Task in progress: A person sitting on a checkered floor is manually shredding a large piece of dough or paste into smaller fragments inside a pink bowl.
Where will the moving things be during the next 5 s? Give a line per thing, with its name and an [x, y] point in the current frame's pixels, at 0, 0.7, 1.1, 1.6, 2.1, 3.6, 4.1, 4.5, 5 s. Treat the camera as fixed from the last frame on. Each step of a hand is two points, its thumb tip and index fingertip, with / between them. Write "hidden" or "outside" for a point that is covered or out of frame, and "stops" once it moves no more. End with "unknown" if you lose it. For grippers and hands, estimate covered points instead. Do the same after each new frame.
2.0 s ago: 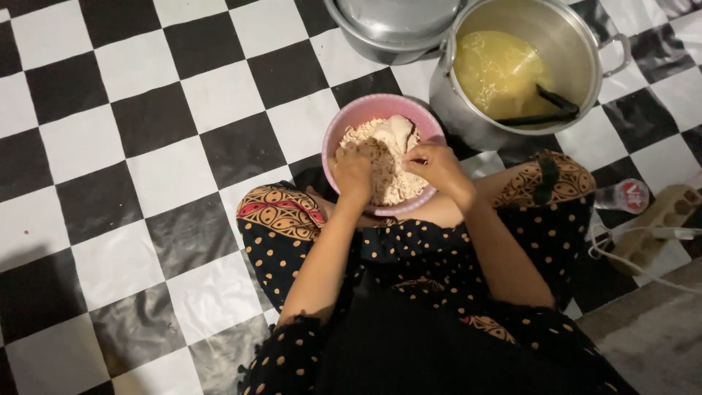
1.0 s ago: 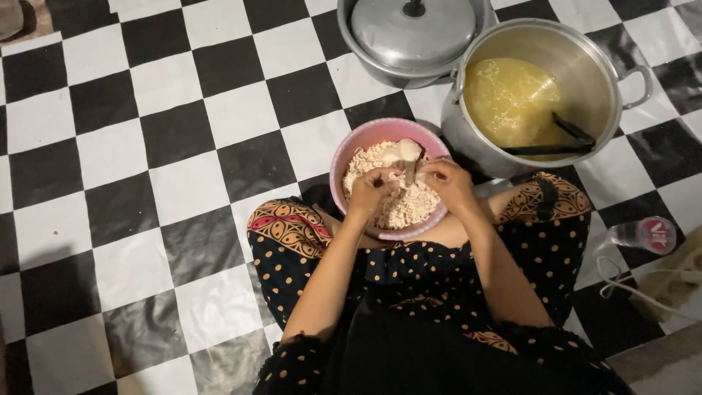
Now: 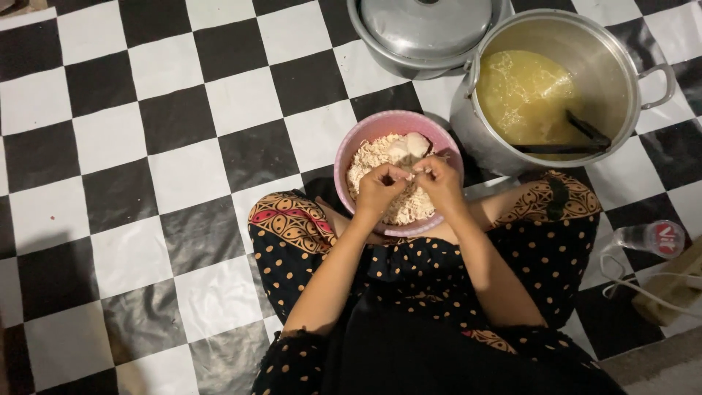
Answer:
small pale piece of cooked chicken: [411, 176] [413, 179] [411, 177] [410, 177] [410, 175] [405, 183] [431, 160] [440, 162] [421, 172]
left hand: [406, 183]/[407, 174] [407, 184]/[406, 178] [413, 191]/[408, 183] [406, 186]/[407, 178] [403, 185]/[401, 173] [401, 185]/[402, 184] [405, 190]/[409, 190] [405, 188]/[401, 181] [414, 189]/[411, 180]
right hand: [418, 178]/[413, 168] [413, 186]/[410, 174] [423, 181]/[414, 163] [421, 177]/[416, 163] [424, 180]/[415, 170] [411, 188]/[405, 178] [429, 160]/[428, 151] [441, 164]/[440, 155] [434, 176]/[422, 170]

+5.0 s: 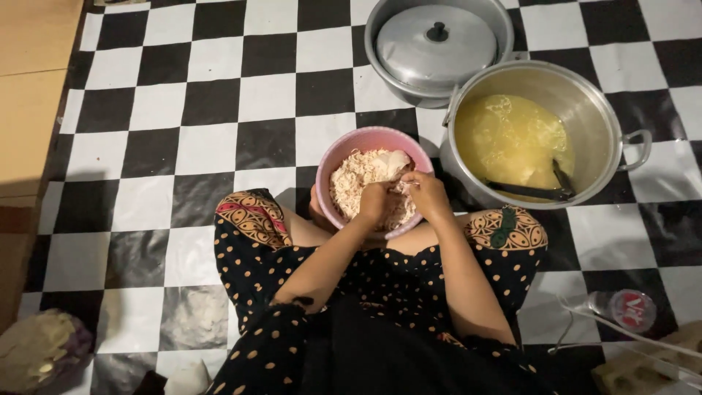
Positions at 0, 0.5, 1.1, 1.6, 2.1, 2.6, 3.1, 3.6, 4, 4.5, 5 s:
small pale piece of cooked chicken: [404, 184] [383, 184] [381, 191] [410, 191] [422, 173] [420, 173] [406, 185] [395, 183] [395, 183] [389, 184] [421, 178]
left hand: [396, 200]/[396, 192] [374, 192]/[371, 186] [376, 201]/[378, 196] [354, 186]/[357, 186] [415, 180]/[414, 181] [416, 191]/[411, 191] [407, 200]/[409, 190] [394, 194]/[395, 186] [388, 186]/[390, 180] [389, 191]/[388, 187] [371, 185]/[371, 177]
right hand: [412, 189]/[401, 181] [393, 185]/[392, 181] [388, 196]/[382, 185] [411, 195]/[403, 192] [426, 177]/[420, 173] [428, 177]/[422, 168] [415, 192]/[408, 176] [399, 186]/[397, 176] [403, 186]/[397, 173] [397, 190]/[395, 179] [421, 194]/[421, 188]

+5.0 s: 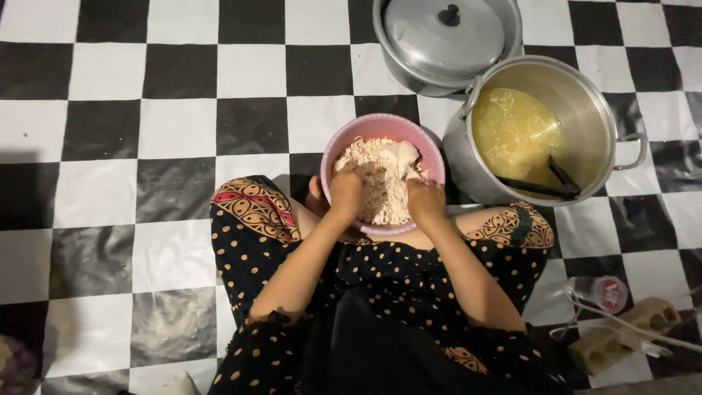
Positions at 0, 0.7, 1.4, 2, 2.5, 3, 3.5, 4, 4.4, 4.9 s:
left hand: [369, 184]/[369, 175] [401, 194]/[397, 183] [397, 184]/[397, 177] [400, 191]/[401, 181] [402, 192]/[403, 182] [398, 188]/[398, 177] [400, 189]/[401, 180] [403, 193]/[404, 185] stops
right hand: [414, 195]/[413, 188] [404, 189]/[414, 168] [420, 188]/[414, 178] [412, 191]/[411, 181] [415, 185]/[416, 176] [420, 182]/[416, 177] [412, 190]/[411, 182] stops

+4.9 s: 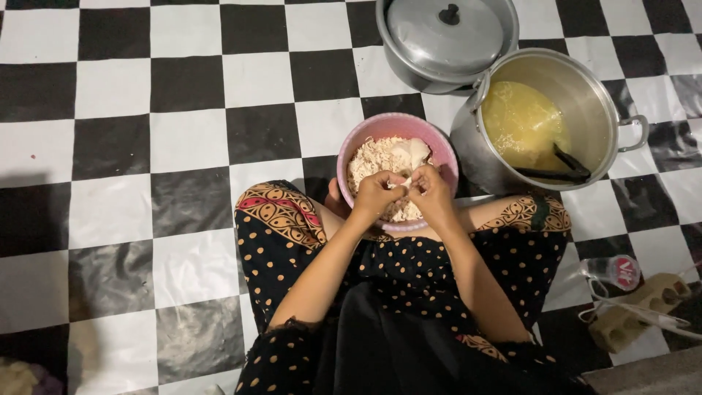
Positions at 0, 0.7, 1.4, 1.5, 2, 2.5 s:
left hand: [403, 191]/[404, 180] [407, 188]/[406, 181] [406, 189]/[407, 177] [405, 191]/[405, 179] [407, 190]/[409, 181] [406, 186]/[404, 165]
right hand: [413, 190]/[414, 179] [412, 188]/[412, 177] [413, 185]/[412, 177] [413, 188]/[414, 178] [424, 178]/[418, 172] [411, 191]/[407, 176]

